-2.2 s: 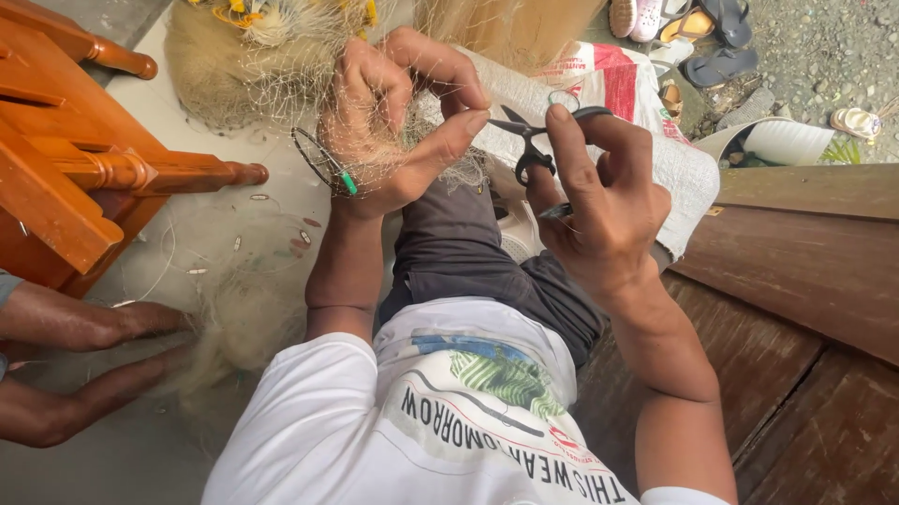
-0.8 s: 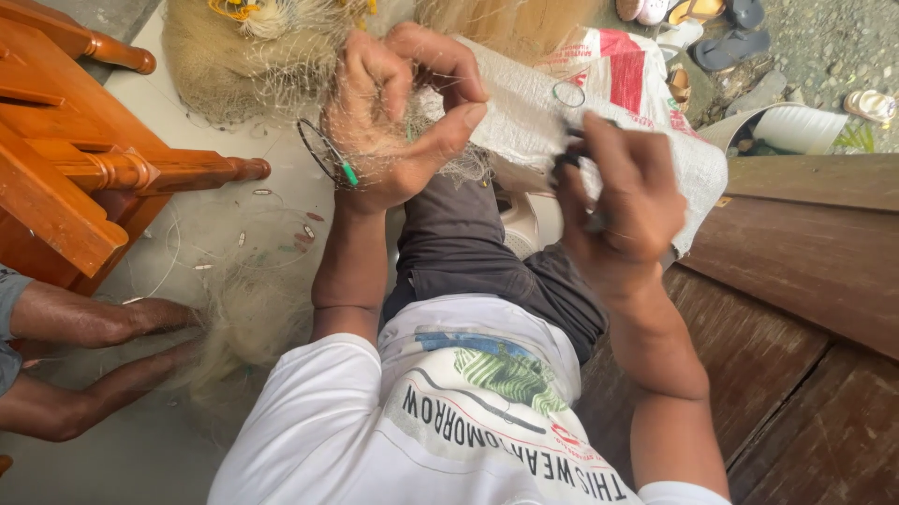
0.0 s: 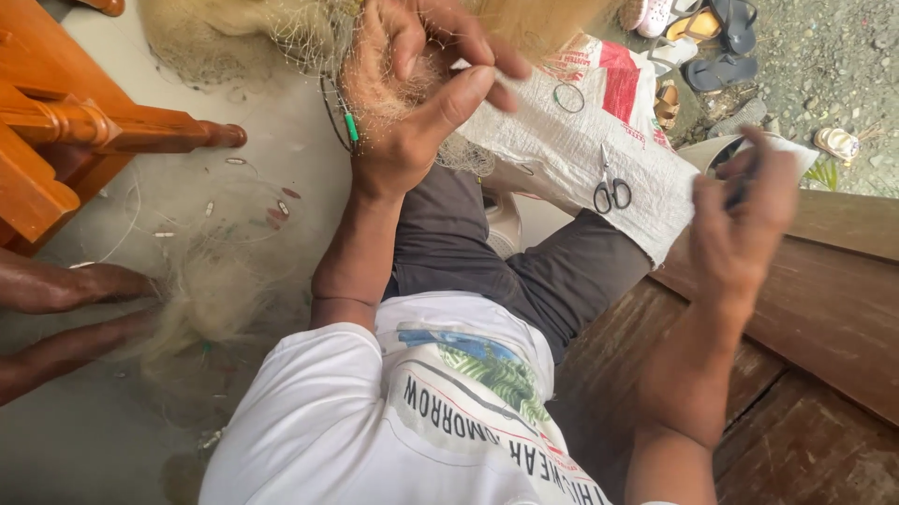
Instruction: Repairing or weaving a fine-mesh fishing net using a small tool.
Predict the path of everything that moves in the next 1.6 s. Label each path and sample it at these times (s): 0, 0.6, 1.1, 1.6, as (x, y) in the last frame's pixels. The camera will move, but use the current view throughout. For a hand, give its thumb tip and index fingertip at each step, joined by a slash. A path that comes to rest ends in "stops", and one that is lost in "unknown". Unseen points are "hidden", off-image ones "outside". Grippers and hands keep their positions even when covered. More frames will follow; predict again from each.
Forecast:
black netting needle: (736, 189) (688, 64) (612, 81) (632, 70)
fine-mesh fishing net: (372, 81) (386, 82) (378, 107) (388, 109)
left hand: (482, 82)/(413, 67) (504, 77)/(439, 66) (485, 65)/(425, 79) (500, 83)/(428, 78)
right hand: (700, 174)/(732, 127) (653, 46)/(622, 18) (572, 17)/(582, 11) (604, 24)/(605, 0)

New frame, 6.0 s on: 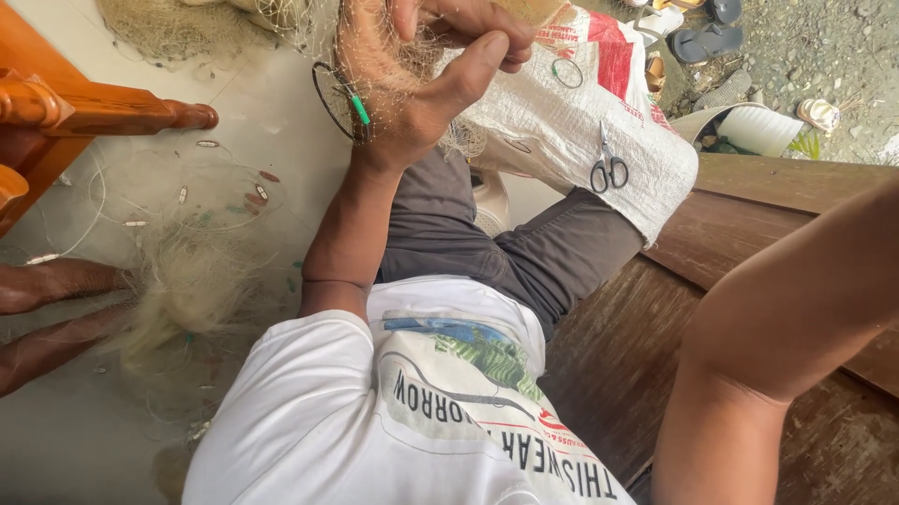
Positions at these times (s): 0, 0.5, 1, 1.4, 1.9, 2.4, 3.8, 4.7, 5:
black netting needle: hidden hidden hidden (557, 57) (552, 49) (528, 70) (547, 93) (537, 83) (535, 84)
fine-mesh fishing net: (377, 63) (374, 63) (375, 89) (366, 99) (366, 96) (378, 81) (364, 92) (356, 100) (362, 100)
left hand: (500, 39)/(440, 28) (494, 42)/(435, 25) (515, 53)/(433, 40) (504, 57)/(420, 59) (506, 58)/(423, 54) (543, 94)/(458, 52) (500, 70)/(408, 48) (510, 79)/(420, 65) (517, 78)/(428, 70)

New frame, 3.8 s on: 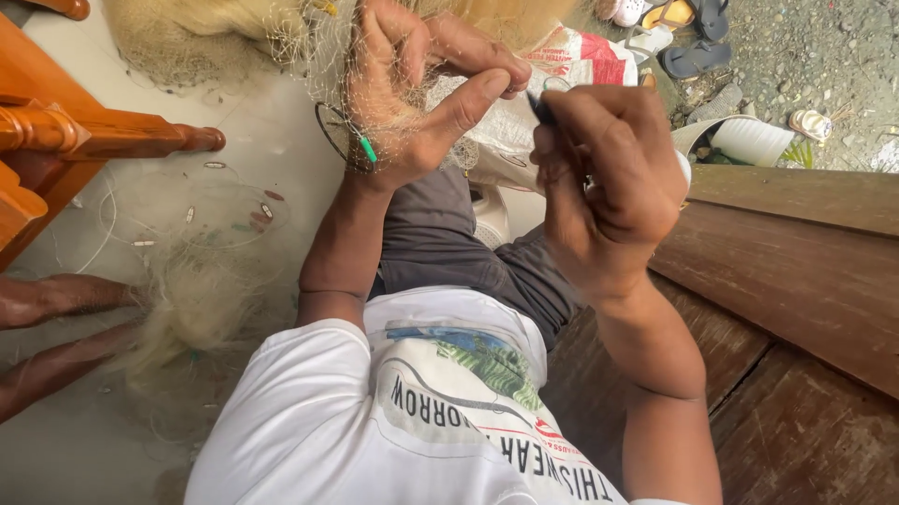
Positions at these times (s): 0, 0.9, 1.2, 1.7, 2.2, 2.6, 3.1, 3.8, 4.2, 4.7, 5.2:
black netting needle: (542, 107) (533, 97) (531, 98) (528, 101) (565, 154) (748, 265) (587, 204) (620, 261) (674, 224) (560, 36) (528, 38)
fine-mesh fishing net: (372, 105) (365, 112) (370, 112) (359, 117) (355, 115) (356, 113) (354, 116) (360, 119) (360, 115) (342, 102) (371, 90)
left hand: (499, 86)/(414, 65) (508, 94)/(425, 81) (515, 93)/(433, 84) (494, 94)/(412, 76) (486, 85)/(407, 73) (485, 79)/(412, 78) (486, 76)/(407, 75) (488, 84)/(413, 82) (487, 77)/(420, 82) (436, 77)/(383, 68) (392, 38)/outside
right hand: (551, 130)/(550, 103) (545, 111)/(524, 70) (548, 126)/(512, 78) (531, 115)/(531, 88) (570, 175)/(561, 130) (720, 277)/(758, 247) (549, 203)/(550, 181) (582, 278)/(579, 257) (634, 234)/(629, 233) (528, 63)/(515, 20) (489, 59)/(491, 54)

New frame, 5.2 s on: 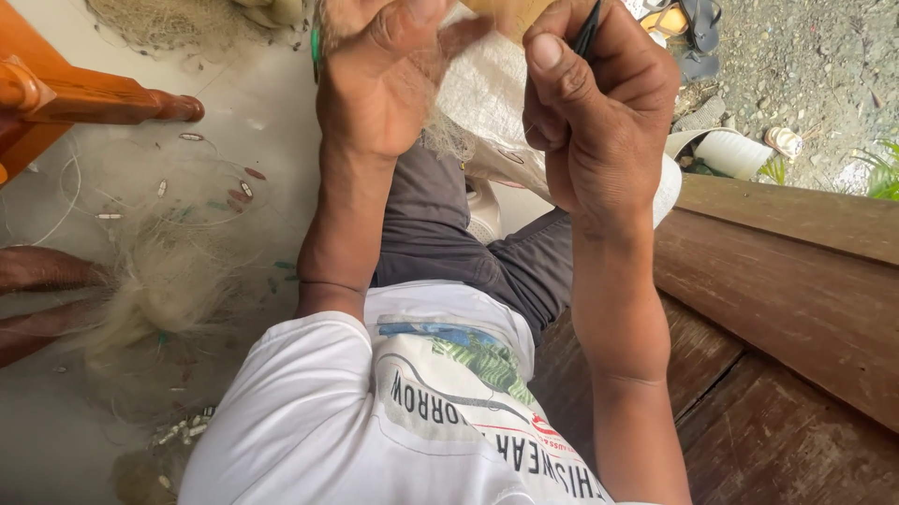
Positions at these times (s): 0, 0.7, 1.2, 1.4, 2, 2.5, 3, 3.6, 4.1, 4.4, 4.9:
black netting needle: (587, 31) (585, 35) (589, 39) (589, 40) (585, 41) (576, 40) (571, 46) (556, 46) (670, 146) (688, 91) (682, 108)
fine-mesh fishing net: (407, 70) (385, 40) (389, 42) (390, 43) (378, 44) (376, 44) (374, 42) (361, 67) (378, 82) (396, 81) (394, 84)
left hand: (435, 17)/outside (497, 62)/outside (497, 60)/(489, 11) (501, 54)/(481, 0) (477, 40)/outside (486, 36)/outside (479, 26)/outside (464, 60)/(422, 45) (491, 91)/(429, 48) (517, 91)/(443, 53) (522, 91)/(448, 55)
right hand: (545, 49)/(544, 44) (548, 48)/(546, 45) (551, 52)/(550, 49) (552, 51)/(549, 52) (546, 50)/(550, 45) (540, 51)/(542, 48) (532, 42)/(534, 41) (526, 61)/(525, 48) (637, 150)/(628, 144) (642, 108)/(626, 103) (599, 37)/(614, 26)

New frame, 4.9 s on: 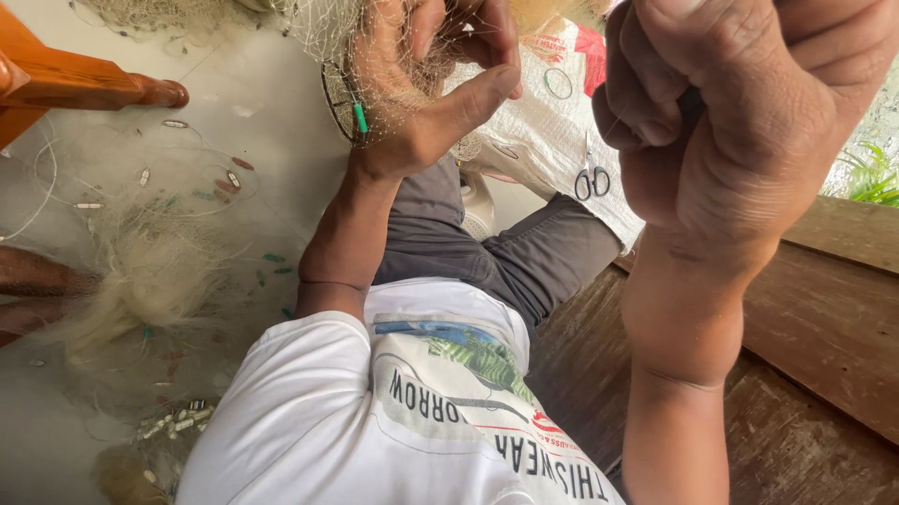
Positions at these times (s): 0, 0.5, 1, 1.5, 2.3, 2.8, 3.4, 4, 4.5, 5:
black netting needle: (691, 104) (707, 51) (603, 42) (540, 37) (559, 34) (564, 45) (523, 58) (761, 277) (596, 156) (570, 248)
fine-mesh fishing net: (386, 77) (380, 65) (376, 62) (374, 61) (390, 66) (385, 67) (382, 68) (368, 72) (382, 74) (387, 73)
left hand: (521, 84)/(444, 47) (492, 38)/(466, 19) (486, 21)/(425, 28) (488, 33)/(440, 35) (515, 50)/(456, 35) (511, 65)/(450, 37) (511, 75)/(448, 37) (466, 47)/(423, 41) (480, 73)/(420, 47) (490, 69)/(427, 46)
right hand: (605, 28)/(620, 16) (603, 66)/(640, 48) (561, 23)/(577, 3) (559, 33)/(546, 20) (575, 5)/outside (583, 25)/(601, 9) (507, 72)/(514, 0) (791, 326)/(807, 299) (547, 144)/(559, 128) (530, 240)/(523, 227)

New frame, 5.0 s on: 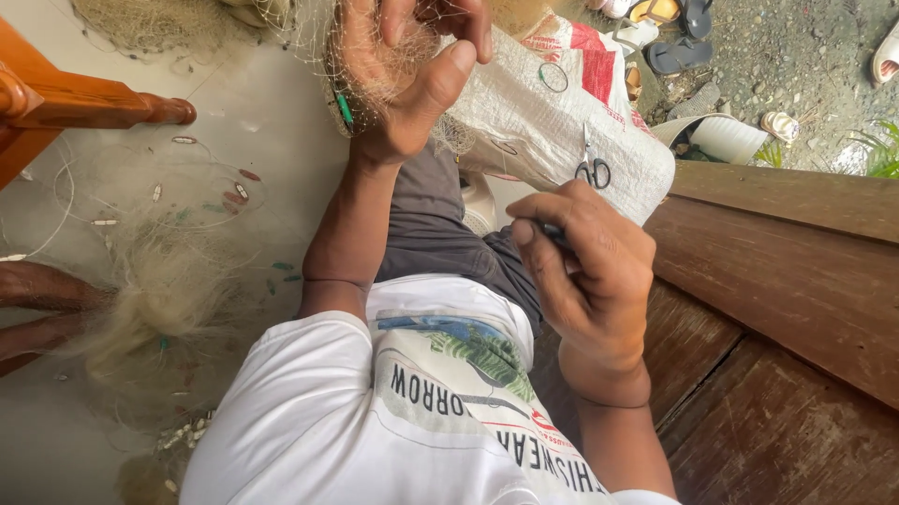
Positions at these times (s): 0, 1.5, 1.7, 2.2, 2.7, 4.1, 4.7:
black netting needle: (556, 234) hidden (533, 86) (518, 78) (516, 60) (546, 88) (530, 75)
fine-mesh fishing net: (368, 67) (357, 57) (346, 58) (344, 73) (369, 70) (352, 69) (353, 69)
left hand: (469, 61)/(405, 38) (451, 34)/(399, 23) (442, 31)/(392, 26) (448, 48)/(396, 47) (475, 51)/(457, 15) (450, 40)/(402, 39) (464, 43)/(420, 48)
right hand: (517, 228)/(509, 215) (662, 82)/(659, 36) (537, 92)/(550, 78) (534, 87)/(530, 69) (479, 62)/(499, 41) (518, 67)/(524, 56) (528, 61)/(549, 44)

